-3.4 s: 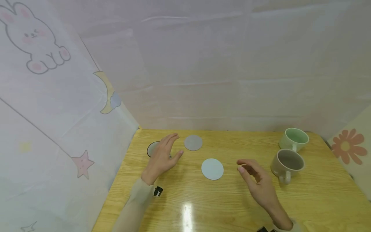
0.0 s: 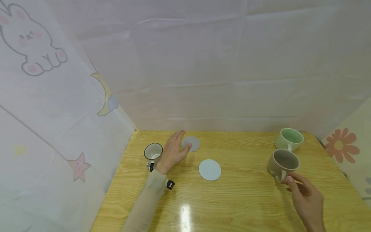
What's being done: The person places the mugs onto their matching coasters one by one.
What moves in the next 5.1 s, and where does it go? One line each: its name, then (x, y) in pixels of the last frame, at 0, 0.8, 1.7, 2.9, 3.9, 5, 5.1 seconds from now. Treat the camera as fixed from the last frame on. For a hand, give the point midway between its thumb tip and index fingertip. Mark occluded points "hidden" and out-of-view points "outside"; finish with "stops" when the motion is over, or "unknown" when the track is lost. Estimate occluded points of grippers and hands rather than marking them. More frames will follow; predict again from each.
right hand: (294, 177) (293, 179) (288, 181) (283, 179) (282, 179) stops

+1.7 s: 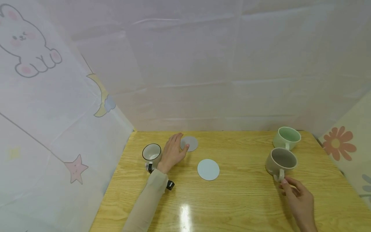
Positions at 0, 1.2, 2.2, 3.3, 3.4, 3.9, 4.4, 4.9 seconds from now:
taupe gray mug: (281, 162) (281, 162) (281, 163) (280, 162) (280, 163) (277, 160) (272, 157) (265, 153)
right hand: (286, 180) (281, 178) (280, 178) (278, 176) (278, 176) (276, 175) (271, 172) (264, 168)

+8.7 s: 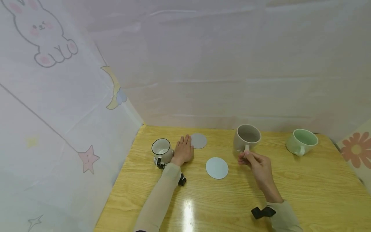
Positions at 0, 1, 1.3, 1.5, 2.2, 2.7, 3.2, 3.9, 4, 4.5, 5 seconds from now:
taupe gray mug: (247, 139) (238, 137) (235, 137) (235, 136) (231, 136) (228, 135) (225, 134) (221, 134) (220, 134) (217, 133) (212, 133)
right hand: (247, 154) (239, 153) (236, 152) (236, 151) (232, 150) (229, 148) (226, 148) (221, 149) (221, 148) (217, 147) (213, 147)

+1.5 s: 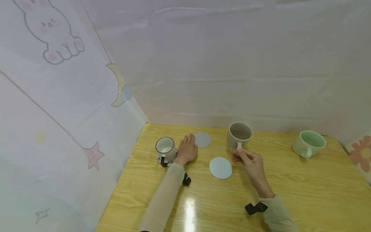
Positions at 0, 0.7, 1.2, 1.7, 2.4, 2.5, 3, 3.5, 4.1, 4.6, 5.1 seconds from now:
taupe gray mug: (239, 137) (236, 136) (233, 135) (230, 134) (225, 134) (224, 134) (221, 133) (216, 133) (213, 131) (210, 131) (208, 131)
right hand: (240, 152) (237, 150) (233, 148) (230, 148) (225, 149) (225, 148) (221, 147) (217, 147) (214, 145) (211, 144) (209, 144)

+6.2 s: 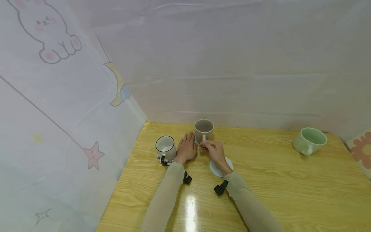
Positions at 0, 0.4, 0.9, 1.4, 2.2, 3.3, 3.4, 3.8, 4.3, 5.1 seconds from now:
right hand: (205, 143) (205, 142) (202, 142) (202, 142) (202, 142) (211, 146) (213, 146) (216, 146) (223, 148) (237, 151)

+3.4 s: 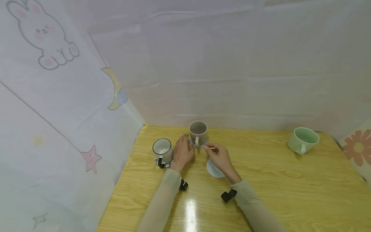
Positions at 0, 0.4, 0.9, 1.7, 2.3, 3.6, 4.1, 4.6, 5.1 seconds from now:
left hand: (194, 140) (194, 139) (194, 138) (196, 143) (199, 148) (208, 156) (211, 159) (213, 164) (215, 167)
right hand: (209, 147) (212, 147) (219, 148) (232, 151) (244, 149) (272, 148) (283, 146) (297, 147) (303, 149)

